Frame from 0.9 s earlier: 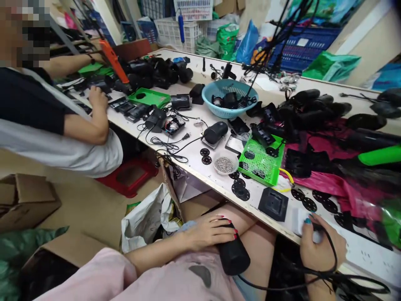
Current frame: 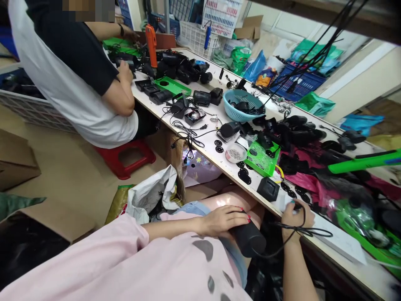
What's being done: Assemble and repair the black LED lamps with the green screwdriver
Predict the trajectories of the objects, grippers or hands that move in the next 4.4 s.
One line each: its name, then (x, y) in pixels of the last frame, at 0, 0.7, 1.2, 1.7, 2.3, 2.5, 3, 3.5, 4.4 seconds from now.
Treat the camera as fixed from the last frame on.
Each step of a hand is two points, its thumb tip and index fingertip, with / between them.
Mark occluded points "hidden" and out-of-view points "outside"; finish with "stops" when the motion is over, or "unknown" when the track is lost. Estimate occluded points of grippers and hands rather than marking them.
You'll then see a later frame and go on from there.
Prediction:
black LED lamp with cord: (247, 235) (245, 231) (245, 230) (244, 228) (244, 227) (245, 227) (247, 230) (243, 229) (242, 230)
left hand: (241, 242)/(247, 223) (238, 239)/(246, 216) (238, 236)/(247, 216) (236, 232)/(245, 214) (236, 232)/(246, 213) (236, 230)/(246, 213) (239, 239)/(247, 216) (235, 232)/(244, 217) (234, 231)/(245, 217)

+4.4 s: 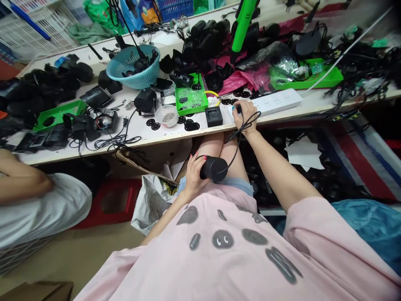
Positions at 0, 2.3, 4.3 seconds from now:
left hand: (212, 175)/(206, 160) (197, 158)/(197, 160) unknown
right hand: (236, 110)/(234, 107) (242, 150)/(243, 151) unknown

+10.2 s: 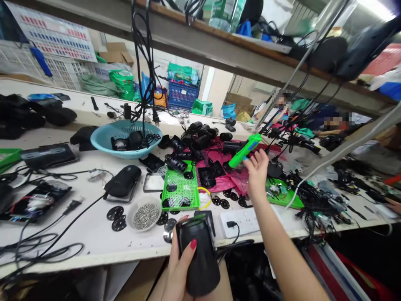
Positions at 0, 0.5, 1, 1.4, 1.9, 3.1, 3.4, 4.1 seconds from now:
black LED lamp with cord: (198, 254) (198, 241) (204, 239) (208, 260) (207, 262) (205, 271) (206, 274) (196, 284)
green electric screwdriver: (244, 151) (259, 195) (292, 230) (314, 259) (294, 251) (319, 266) (326, 271) (313, 245)
left hand: (193, 234)/(186, 218) (190, 242)/(184, 219) (185, 220)/(211, 220) (191, 233)/(212, 234) (190, 235)/(197, 226) (190, 242)/(196, 230) (188, 253)/(198, 240) (165, 268)/(204, 240)
right hand: (245, 159)/(255, 151) (249, 193)/(242, 189) (326, 241)/(265, 215) (395, 297)/(303, 229) (334, 280)/(264, 226) unknown

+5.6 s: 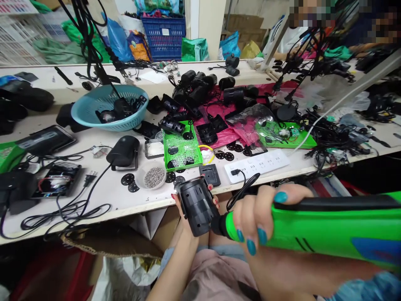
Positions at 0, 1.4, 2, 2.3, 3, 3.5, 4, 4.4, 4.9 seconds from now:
black LED lamp with cord: hidden (205, 197) (202, 197) (199, 201) (199, 206) (207, 202) (205, 200) stops
black lamp housing cover: hidden (207, 197) (219, 182) (203, 144) (185, 151) stops
right hand: (382, 257)/(283, 207) (217, 198)/(229, 154) (216, 205)/(212, 164) (200, 165)/(194, 135) (191, 160)/(184, 148) (224, 215)/(217, 214) (204, 224)/(203, 220) (204, 221)/(208, 223) (209, 219)/(212, 223)

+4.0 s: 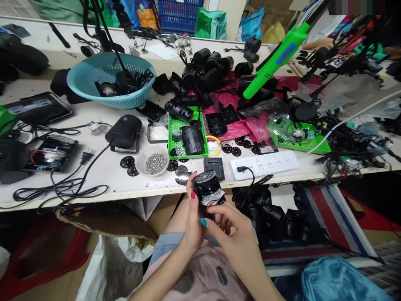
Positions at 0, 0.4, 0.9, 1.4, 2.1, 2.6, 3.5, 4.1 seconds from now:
black LED lamp with cord: (209, 195) (208, 195) (208, 195) (206, 199) (205, 194) (208, 197) (208, 194) (202, 190)
left hand: (196, 190)/(194, 175) (200, 193)/(196, 175) (210, 200)/(195, 174) (202, 198)/(206, 193) (197, 190)/(203, 189) (201, 196)/(207, 194) (211, 214)/(207, 185) (205, 206)/(202, 179)
right hand: (206, 220)/(204, 216) (205, 216)/(208, 219) (211, 215)/(214, 220) (221, 202)/(223, 208) (220, 210)/(214, 207) (218, 213)/(209, 219) (215, 211)/(219, 205) (232, 218)/(228, 212)

